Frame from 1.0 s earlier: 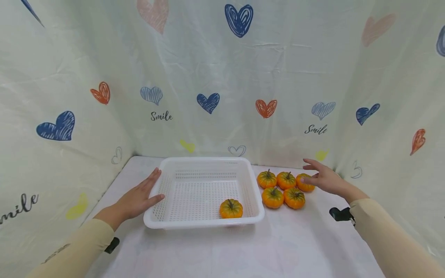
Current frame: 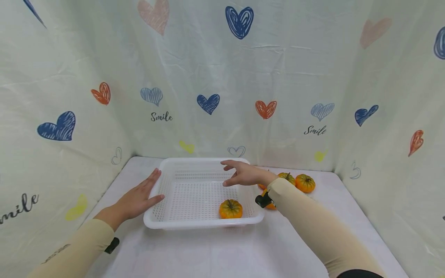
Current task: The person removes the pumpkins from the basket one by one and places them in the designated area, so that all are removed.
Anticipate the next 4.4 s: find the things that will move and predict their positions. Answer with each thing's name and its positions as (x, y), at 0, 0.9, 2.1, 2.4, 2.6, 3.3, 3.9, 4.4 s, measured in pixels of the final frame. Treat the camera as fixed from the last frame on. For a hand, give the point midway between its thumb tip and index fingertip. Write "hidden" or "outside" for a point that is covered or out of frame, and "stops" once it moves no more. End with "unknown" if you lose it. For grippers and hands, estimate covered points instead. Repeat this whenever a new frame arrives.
small orange pumpkin: (231, 209) (231, 209) (230, 210) (226, 208) (222, 205) (216, 201) stops
right hand: (219, 175) (215, 191) (220, 203) (217, 200) (214, 195) (211, 198) (211, 202) (211, 201)

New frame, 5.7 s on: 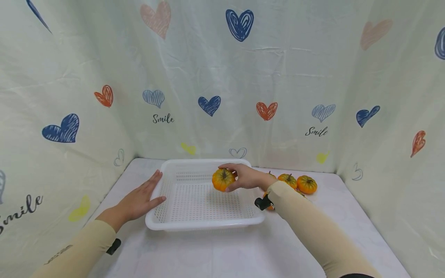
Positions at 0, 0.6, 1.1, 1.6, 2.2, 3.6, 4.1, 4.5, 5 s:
small orange pumpkin: (223, 180) (243, 175) (262, 175) (286, 175) (306, 184) (320, 200) (316, 202) stops
right hand: (219, 181) (240, 175) (259, 175) (284, 174) (306, 184) (322, 201) (318, 201) stops

